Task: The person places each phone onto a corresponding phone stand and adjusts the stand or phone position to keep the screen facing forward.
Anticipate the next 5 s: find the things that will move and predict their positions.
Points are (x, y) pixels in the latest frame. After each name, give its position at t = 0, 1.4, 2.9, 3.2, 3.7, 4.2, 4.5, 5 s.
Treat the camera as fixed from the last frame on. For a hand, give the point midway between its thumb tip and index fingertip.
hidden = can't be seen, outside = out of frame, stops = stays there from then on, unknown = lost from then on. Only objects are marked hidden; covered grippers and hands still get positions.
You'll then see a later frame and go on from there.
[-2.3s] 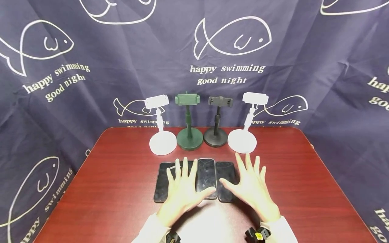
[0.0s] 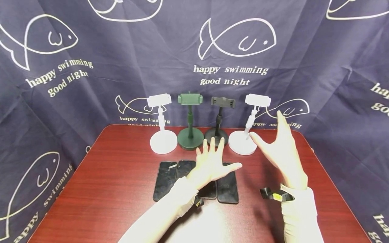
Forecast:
left hand: (235, 151) (249, 145) (249, 151) (250, 153) (251, 158) (249, 159) (247, 157) (246, 158)
right hand: (272, 123) (276, 98) (269, 103) (268, 103) (265, 102) (271, 99) stops

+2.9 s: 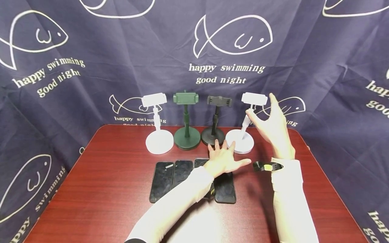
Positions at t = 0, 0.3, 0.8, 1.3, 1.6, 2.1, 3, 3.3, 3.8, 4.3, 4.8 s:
white phone stand: (246, 122) (246, 122) (246, 122) (246, 121) (247, 121) (247, 122) (250, 126) (251, 128) (254, 133) (256, 135) (256, 136)
left hand: (246, 150) (247, 152) (248, 157) (246, 158) (243, 156) (242, 157) (243, 163) (245, 163) (246, 169) (247, 171) (245, 172)
right hand: (265, 102) (264, 102) (261, 100) (268, 98) (269, 100) (269, 99) (271, 105) (272, 106) (277, 111) (279, 115) (279, 115)

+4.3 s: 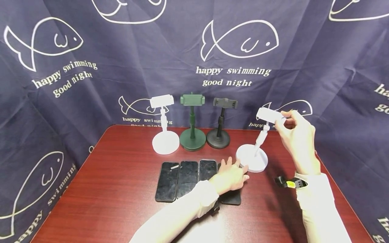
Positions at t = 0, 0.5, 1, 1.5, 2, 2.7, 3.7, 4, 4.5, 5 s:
left hand: (253, 173) (250, 174) (248, 175) (251, 173) (252, 173) (255, 172) (260, 175) (259, 177) (251, 186) (244, 198)
right hand: (285, 117) (285, 118) (286, 118) (285, 118) (287, 117) (290, 117) (295, 120) (296, 125) (280, 137) (262, 144)

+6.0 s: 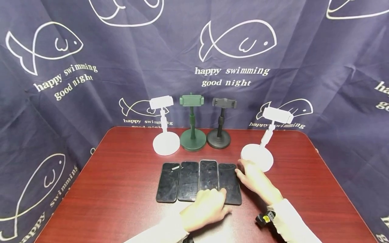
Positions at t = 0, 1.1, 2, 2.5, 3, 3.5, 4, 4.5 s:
black smartphone: (229, 182) (229, 182) (230, 183) (230, 184) (230, 182) (233, 174) (234, 171) (231, 158)
left hand: (230, 205) (227, 203) (227, 200) (225, 192) (223, 183) (228, 177) (229, 176) (226, 164)
right hand: (242, 169) (235, 168) (239, 165) (239, 165) (238, 163) (245, 157) (247, 154) (244, 167)

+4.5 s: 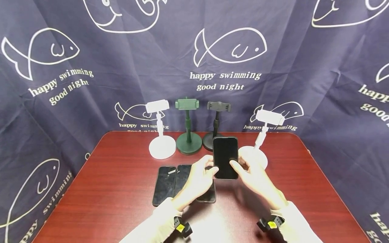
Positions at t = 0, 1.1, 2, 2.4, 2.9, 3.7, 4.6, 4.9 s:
black smartphone: (226, 158) (227, 151) (225, 150) (228, 149) (235, 145) (259, 135) (275, 126) (275, 125)
left hand: (222, 165) (222, 156) (222, 145) (225, 143) (228, 142) (232, 145) (245, 141) (248, 131)
right hand: (239, 168) (238, 163) (233, 164) (235, 162) (240, 156) (263, 148) (279, 142) (279, 141)

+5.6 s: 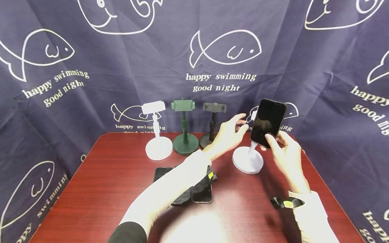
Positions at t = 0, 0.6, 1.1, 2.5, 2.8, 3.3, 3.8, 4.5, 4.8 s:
left hand: (251, 120) (261, 115) (262, 113) (263, 114) (262, 114) stops
right hand: (273, 138) (273, 135) (273, 131) (282, 122) (284, 122) (281, 121) (281, 120) (283, 123) (283, 125)

